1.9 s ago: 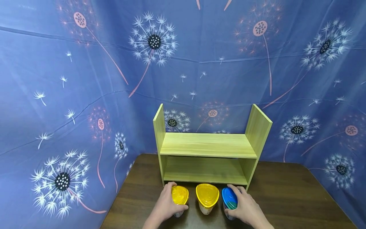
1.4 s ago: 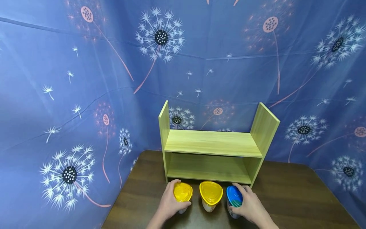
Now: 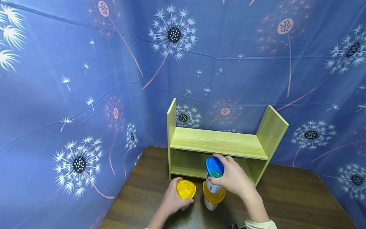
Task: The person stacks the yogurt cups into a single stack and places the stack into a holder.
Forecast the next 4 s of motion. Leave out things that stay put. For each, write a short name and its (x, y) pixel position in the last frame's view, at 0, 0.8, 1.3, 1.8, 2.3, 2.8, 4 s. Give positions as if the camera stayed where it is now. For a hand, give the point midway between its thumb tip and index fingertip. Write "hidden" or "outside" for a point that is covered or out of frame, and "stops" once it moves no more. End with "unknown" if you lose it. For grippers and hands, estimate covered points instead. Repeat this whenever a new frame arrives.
yogurt cup with blue lid: (214, 175) (188, 177) (184, 179) (182, 180) (184, 180) (186, 182) (186, 182)
right hand: (215, 168) (188, 171) (184, 173) (181, 175) (183, 171) (214, 171) (213, 194)

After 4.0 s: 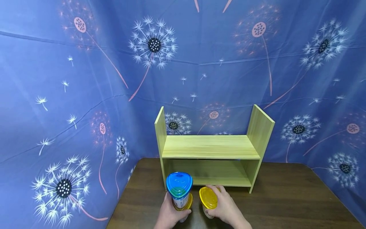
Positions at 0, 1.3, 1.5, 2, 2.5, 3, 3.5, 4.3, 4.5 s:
yogurt cup with yellow lid: (209, 202) (211, 177) (209, 172) (201, 164) (188, 164) (180, 166) (178, 168) stops
right hand: (209, 201) (211, 173) (209, 168) (201, 160) (187, 159) (177, 161) stops

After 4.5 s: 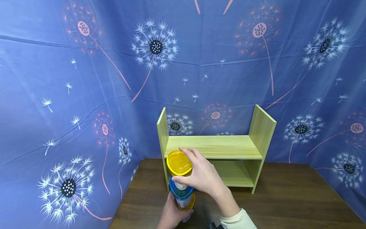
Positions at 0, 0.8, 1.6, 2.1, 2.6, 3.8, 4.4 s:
right hand: (178, 163) (203, 156) (223, 158) (231, 158) (239, 158) (258, 158) (265, 159)

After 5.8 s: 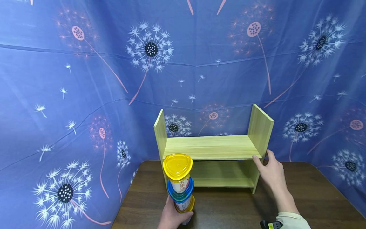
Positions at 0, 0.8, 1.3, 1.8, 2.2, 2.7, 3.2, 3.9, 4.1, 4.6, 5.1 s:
yogurt cup with yellow lid: (185, 214) (185, 213) (185, 214) (185, 214) (186, 211) (190, 203) (196, 193) (204, 183) (205, 181) (210, 172) (214, 160)
yogurt cup with blue lid: (181, 195) (181, 195) (181, 195) (182, 195) (183, 192) (187, 184) (193, 172) (203, 159) (205, 156) (209, 146) (212, 134)
yogurt cup with yellow lid: (178, 173) (178, 173) (178, 173) (178, 173) (180, 170) (184, 160) (191, 147) (204, 130) (207, 126) (210, 115) (213, 102)
left hand: (188, 203) (188, 203) (189, 202) (188, 202) (190, 200) (193, 192) (198, 181) (208, 170) (210, 167) (215, 157) (218, 145)

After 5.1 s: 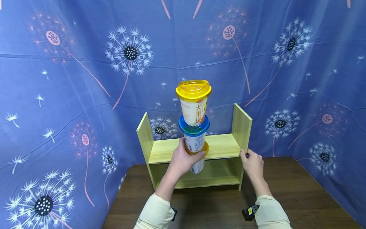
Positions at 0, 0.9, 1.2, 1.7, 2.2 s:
yogurt cup with yellow lid: (197, 160) (196, 151) (196, 148) (196, 146) (196, 145)
yogurt cup with blue lid: (194, 135) (193, 126) (193, 123) stops
yogurt cup with yellow lid: (194, 103) (192, 96) (192, 93) stops
left hand: (201, 145) (200, 137) (200, 135) stops

